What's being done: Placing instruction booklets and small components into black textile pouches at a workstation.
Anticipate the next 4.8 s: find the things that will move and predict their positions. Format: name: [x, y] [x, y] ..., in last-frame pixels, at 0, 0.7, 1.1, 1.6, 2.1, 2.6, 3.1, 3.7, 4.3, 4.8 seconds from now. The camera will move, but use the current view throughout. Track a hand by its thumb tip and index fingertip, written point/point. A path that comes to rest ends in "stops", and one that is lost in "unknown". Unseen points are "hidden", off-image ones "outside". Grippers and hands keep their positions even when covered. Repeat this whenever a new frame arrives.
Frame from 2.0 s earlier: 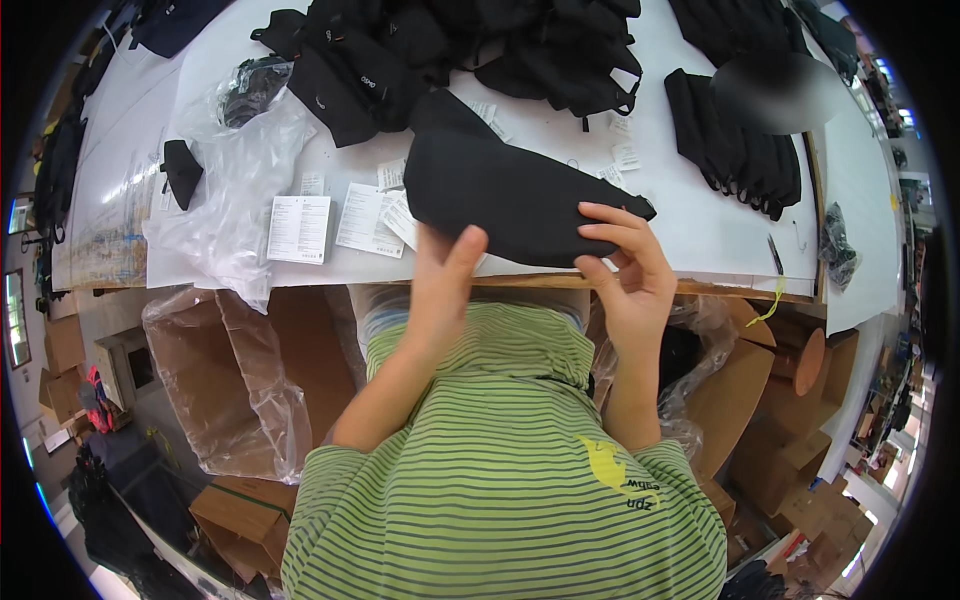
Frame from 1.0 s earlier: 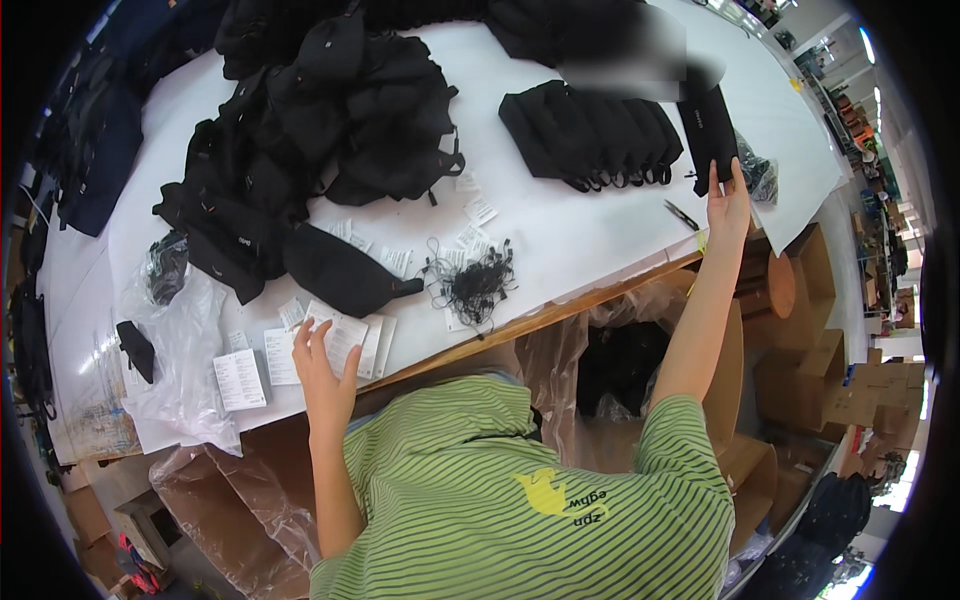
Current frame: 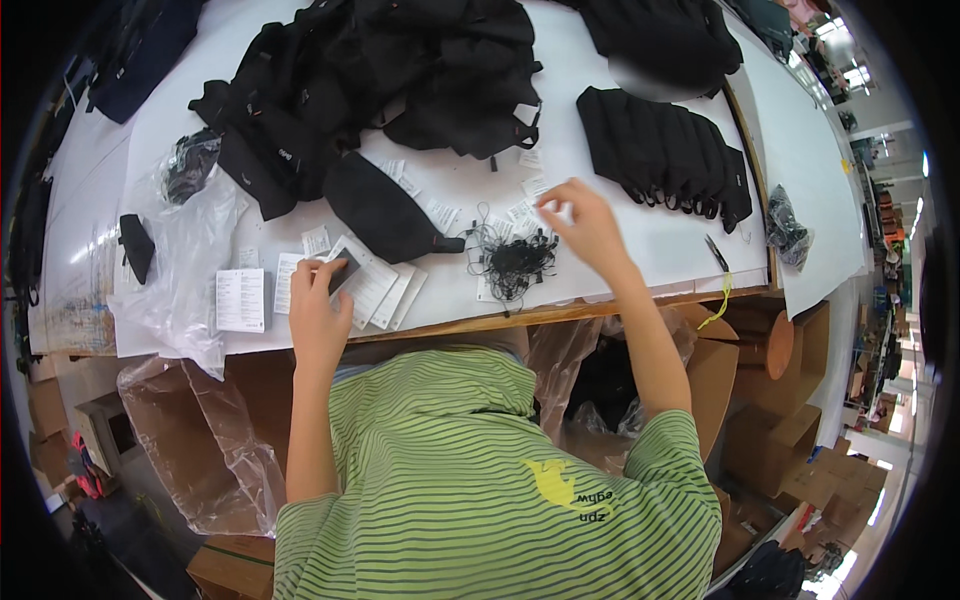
black zippered textile pouch: [381, 208] [381, 208] [381, 208] [381, 208] [381, 208] [381, 208] [381, 208] [381, 208] [377, 200] [360, 234]
dark booklet hang tag: [341, 270] [330, 281] [344, 293] [372, 294] [402, 301] [423, 304] [422, 306] [423, 356] [468, 319] [392, 277]
black tag string: hidden [480, 215] [586, 184] [593, 210] [520, 231] [455, 280] [446, 291] [427, 320] [505, 304] [399, 289]
left hand: [339, 294]/[337, 262] [339, 283]/[329, 260] [359, 290]/[348, 268] [385, 295]/[376, 275] [412, 296]/[400, 278] [433, 303]/[429, 280] [423, 308]/[424, 291] [422, 313]/[422, 313] [444, 245]/[446, 232] [384, 305]/[374, 294]
right hand: [550, 209]/[553, 203] [485, 206]/[490, 204] [615, 181]/[618, 180] [601, 215]/[608, 208] [520, 235]/[527, 238] [460, 287]/[468, 286] [449, 299]/[456, 293] [437, 324]/[443, 315] [498, 301]/[503, 304] [406, 302]/[408, 289]

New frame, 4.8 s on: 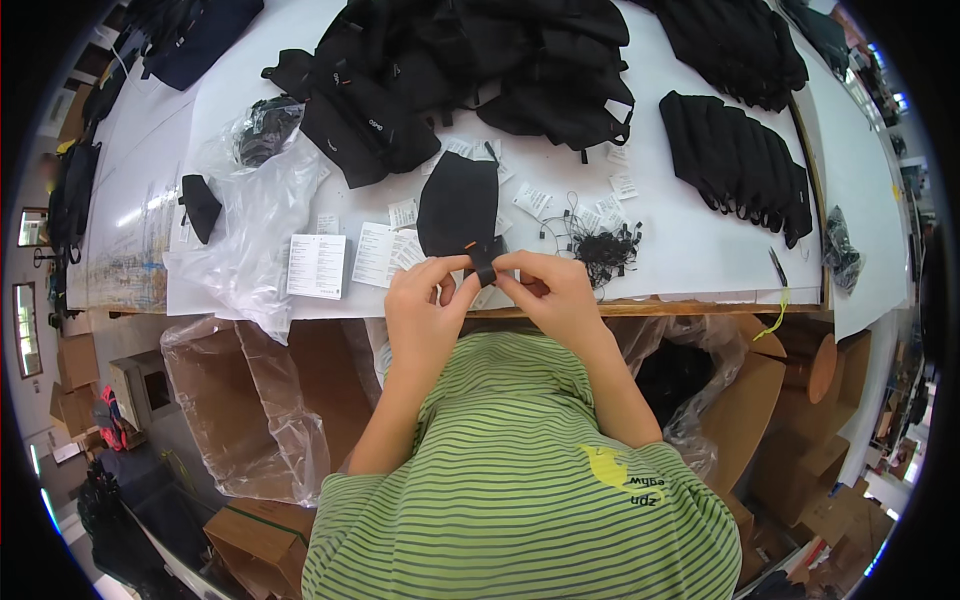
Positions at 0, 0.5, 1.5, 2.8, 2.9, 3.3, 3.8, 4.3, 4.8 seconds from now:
black zippered textile pouch: [459, 208] [447, 204] [466, 223] [548, 232] [547, 236] [556, 224] [565, 214] [537, 183] [535, 264]
dark booklet hang tag: [497, 252] [484, 273] [525, 261] [639, 232] [643, 226] [639, 226] [639, 226] [721, 286] [718, 245]
black tag string: [494, 267] [522, 257] [544, 283] [650, 243] [650, 249] [646, 259] [655, 239] [664, 216] [657, 264]
left hand: [476, 281]/[467, 269] [450, 263]/[446, 258] [531, 297]/[526, 288] [506, 219]/[528, 188] [514, 221]/[541, 193] [531, 237]/[540, 221] [547, 228]/[555, 215] [494, 187]/[498, 172] [508, 273]/[512, 259]
right hand: [499, 280]/[501, 268] [580, 267]/[591, 262] [560, 268]/[557, 281] [678, 238]/[669, 249] [682, 242]/[675, 253] [678, 261]/[675, 252] [638, 269]/[631, 228] [724, 267]/[709, 251] [729, 235]/[718, 234]

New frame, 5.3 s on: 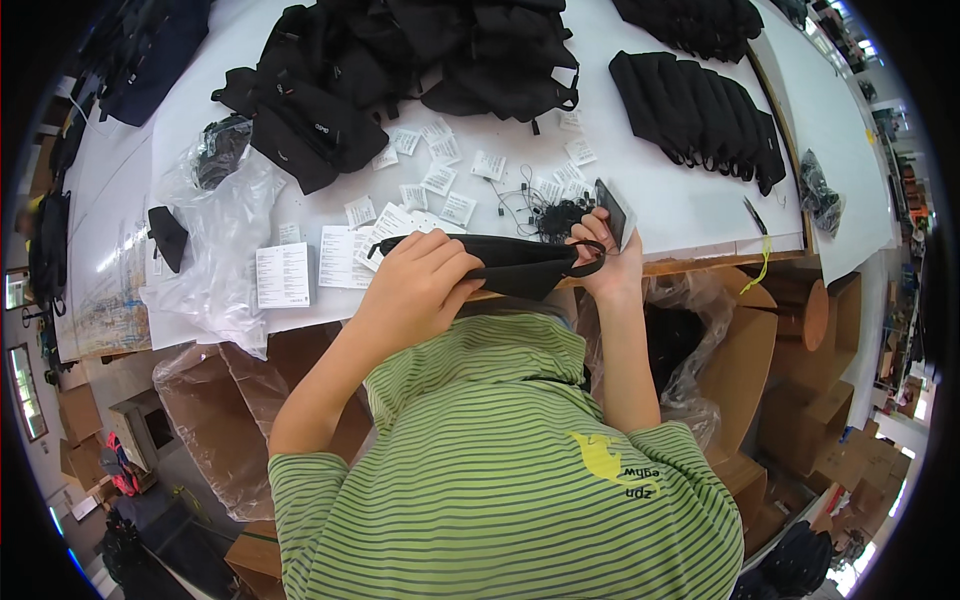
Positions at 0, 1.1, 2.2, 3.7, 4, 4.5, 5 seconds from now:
black zippered textile pouch: [492, 264] [498, 325] [449, 214] [416, 217] [410, 218] [445, 215] [494, 238]
left hand: [475, 283]/[475, 269] [449, 211]/[433, 201] [444, 216]/[449, 205] [408, 187]/[434, 189] [396, 185]/[421, 185] [397, 207]/[422, 185] [435, 229]/[425, 214]
right hand: [622, 206]/[605, 213] [529, 351]/[534, 329] [499, 265]/[497, 216] [484, 277]/[490, 264] [485, 289]/[491, 276] [477, 284]/[483, 236] [553, 248]/[552, 224]

